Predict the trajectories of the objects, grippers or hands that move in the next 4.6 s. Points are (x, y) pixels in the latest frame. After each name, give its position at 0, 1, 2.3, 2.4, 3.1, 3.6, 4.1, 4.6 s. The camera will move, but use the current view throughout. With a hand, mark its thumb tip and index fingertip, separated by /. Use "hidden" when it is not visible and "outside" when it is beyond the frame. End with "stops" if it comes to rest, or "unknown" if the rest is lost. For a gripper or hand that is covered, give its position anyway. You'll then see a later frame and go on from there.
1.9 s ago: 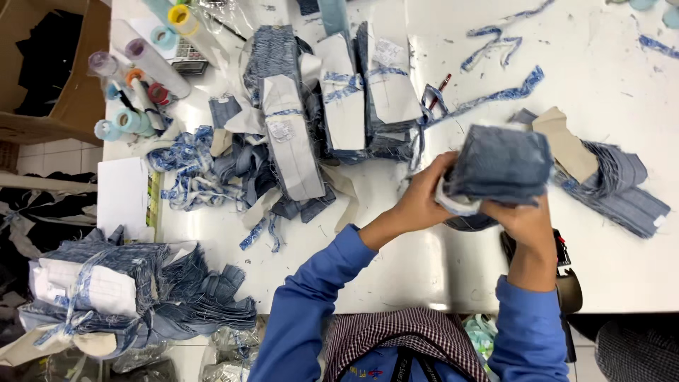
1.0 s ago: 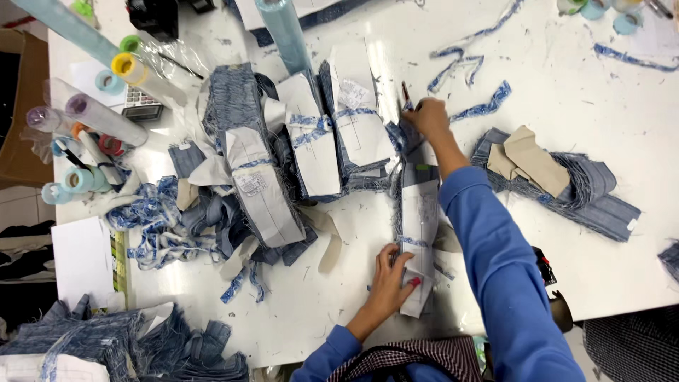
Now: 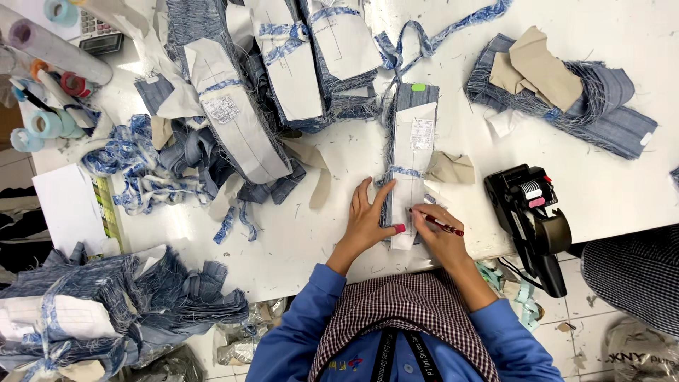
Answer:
tied denim bundle with white paper: (410, 167) (409, 175) (409, 163) (404, 169) (209, 44) (238, 53) (248, 67) (248, 67)
red pen: (438, 222) hidden (453, 153) stops
stack of denim strips with beige pieces: (562, 93) (562, 93) (562, 93) (562, 93) (562, 93) (562, 93) (570, 91) (553, 44)
black label gun: (529, 221) (529, 221) (529, 221) (529, 221) (529, 221) (529, 221) (507, 209) (629, 177)
left hand: (404, 234)/(393, 186) (417, 135)/(411, 115) (414, 183)/(390, 172) (420, 184)/(396, 175) (246, 151)/(175, 95) (264, 122)/(205, 100) (518, 139)/(565, 87) (533, 47)/(597, 39)
right hand: (414, 218)/(413, 215) (411, 96)/(411, 91) (416, 171)/(433, 156) (395, 174)/(418, 166) (319, 275)/(324, 235) (426, 364)/(433, 338) (509, 262)/(517, 245) (608, 219)/(640, 222)

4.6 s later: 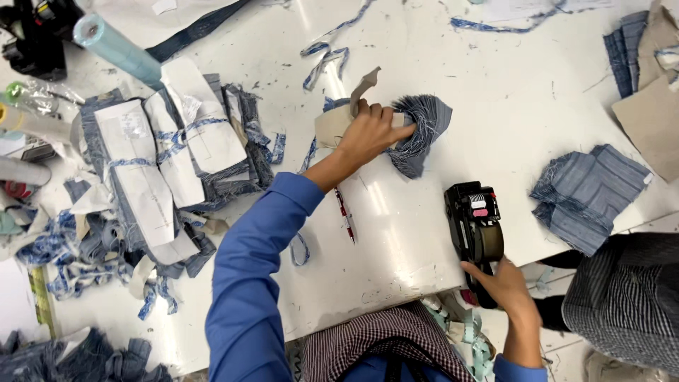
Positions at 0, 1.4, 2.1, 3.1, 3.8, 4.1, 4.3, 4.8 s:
stack of denim strips with beige pieces: (390, 129) (310, 291) (308, 256) (306, 257) (305, 256) (301, 255) (307, 250) (306, 252)
left hand: (383, 130)/(419, 124) (302, 279)/(306, 267) (298, 271)/(308, 269) (309, 280)/(307, 274) (305, 281)/(307, 278) (281, 271)/(282, 260) (306, 273)/(308, 266) (274, 246)/(274, 241)
right hand: (457, 268)/(498, 266) (313, 286)/(322, 297) (297, 234)/(319, 229) (315, 270)/(335, 270) (330, 272)/(335, 260) (357, 261)/(359, 249) (349, 249)/(356, 239) (356, 263)/(359, 256)

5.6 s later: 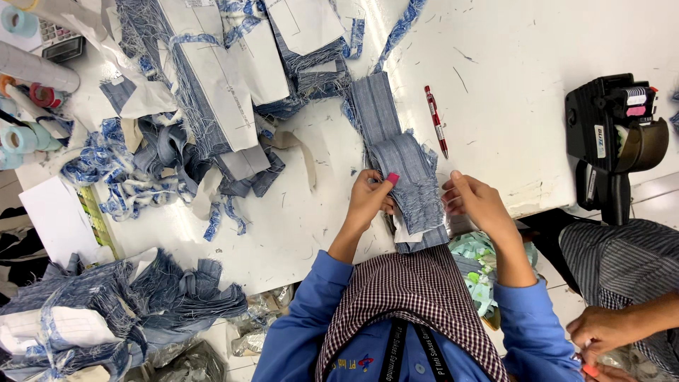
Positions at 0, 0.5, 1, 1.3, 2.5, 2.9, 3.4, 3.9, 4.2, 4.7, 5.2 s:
stack of denim strips with beige pieces: (401, 164) (400, 164) (397, 163) (400, 161) (395, 111) (394, 130) (392, 120) (395, 128) (393, 125) (399, 124) (399, 124)
black label gun: (614, 136) (614, 136) (614, 136) (614, 136) (614, 136) (614, 136) (614, 136) (614, 136) (610, 130) (483, 205) (478, 241)
left hand: (395, 181)/(383, 183) (378, 186)/(389, 185) (386, 189)/(393, 185) (405, 173)/(385, 172) (369, 145)/(358, 92) (390, 94)/(366, 88) (351, 91)/(348, 84) (365, 106)/(368, 107) (396, 223)/(403, 202) (466, 252)/(462, 154) (456, 302)/(488, 219)
right hand: (450, 175)/(442, 194) (411, 196)/(438, 154) (410, 193)/(407, 155) (440, 161)/(442, 166) (421, 177)/(420, 163) (410, 192)/(430, 199) (392, 206)/(402, 174) (625, 194)/outside (584, 174)/(594, 164) (457, 238)/(476, 215) (469, 283)/(491, 253)

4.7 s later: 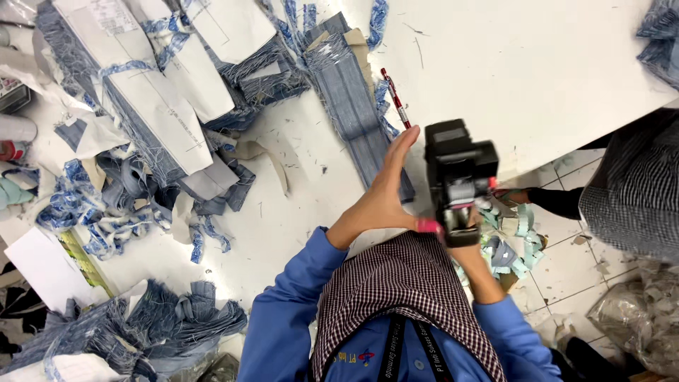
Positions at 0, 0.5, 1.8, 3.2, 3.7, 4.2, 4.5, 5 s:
stack of denim strips with beige pieces: (352, 111) (352, 111) (352, 111) (352, 111) (352, 111) (352, 111) (352, 111) (356, 129)
black label gun: (458, 180) (450, 224) (447, 226) (448, 222) (450, 221) (458, 212) (471, 224) (474, 211)
left hand: (437, 237)/(417, 136) (437, 287)/(451, 199) (417, 245)/(417, 245) (408, 237)/(411, 244) (423, 248)/(419, 234) (454, 258)/(457, 186) (459, 275)/(449, 179) (407, 206)/(422, 189)
right hand: (440, 218)/(455, 191) (452, 263)/(467, 231) (454, 254)/(468, 227) (454, 252)/(469, 224) (454, 252)/(471, 224) (463, 266)/(495, 204) (457, 265)/(478, 254) (454, 250)/(476, 242)

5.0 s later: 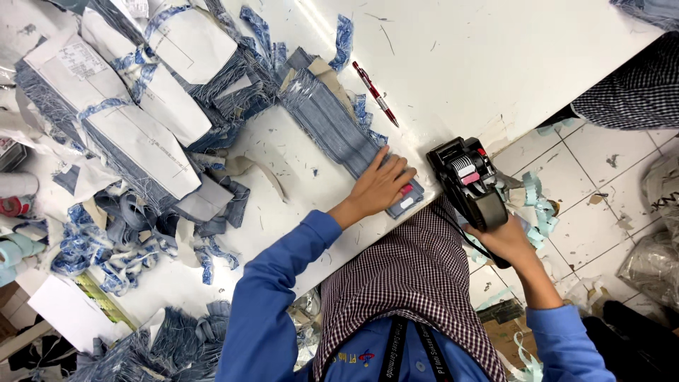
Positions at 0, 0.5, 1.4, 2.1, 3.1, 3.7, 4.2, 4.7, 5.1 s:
black label gun: (470, 189) (467, 239) (446, 239) (451, 244) (442, 232) (449, 239) (443, 232) (447, 244) (462, 229)
left hand: (404, 195)/(415, 176) (392, 209)/(399, 201) (393, 204)/(408, 195) (395, 208)/(407, 196) (390, 202)/(409, 196) (394, 205)/(406, 199) (391, 201)/(412, 195) (391, 203)/(412, 195) (390, 205)/(403, 192)
right hand: (458, 231)/(480, 220) (471, 274)/(475, 264) (456, 276)/(464, 266) (462, 274)/(470, 271) (456, 266)/(461, 262) (466, 275)/(472, 270) (454, 271)/(458, 257) (457, 269)/(464, 270) (467, 264)/(476, 261)

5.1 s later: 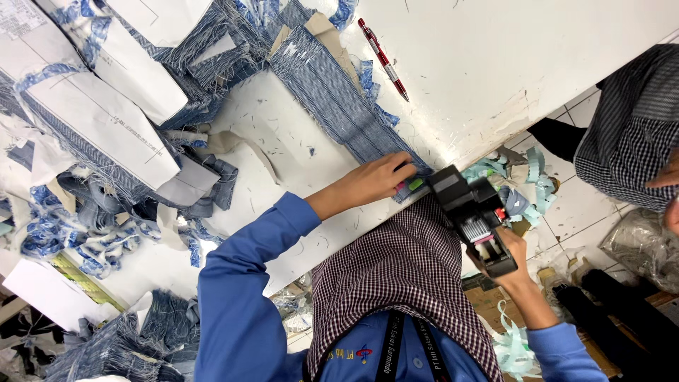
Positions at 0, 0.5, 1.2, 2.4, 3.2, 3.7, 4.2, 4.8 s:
stack of denim strips with beige pieces: (341, 104) (345, 104) (346, 105) (345, 105) (358, 115) (341, 106) stops
black label gun: (472, 215) (472, 63) (471, 74) (467, 68) (455, 228) (462, 234) (458, 227) (450, 225)
left hand: (396, 189)/(413, 176) (397, 184)/(407, 177) (402, 193)/(404, 188) (399, 191)/(414, 185) (350, 126)/(357, 106) (399, 192)/(410, 182) (398, 196)/(409, 182) (398, 191)/(416, 186)
right hand: (473, 251)/(483, 248) (477, 137)/(503, 93) (456, 193)/(457, 189) (471, 139)/(501, 95) (466, 257)/(475, 264) (475, 268)/(480, 253) (470, 260)/(474, 257) (466, 259)/(470, 252)

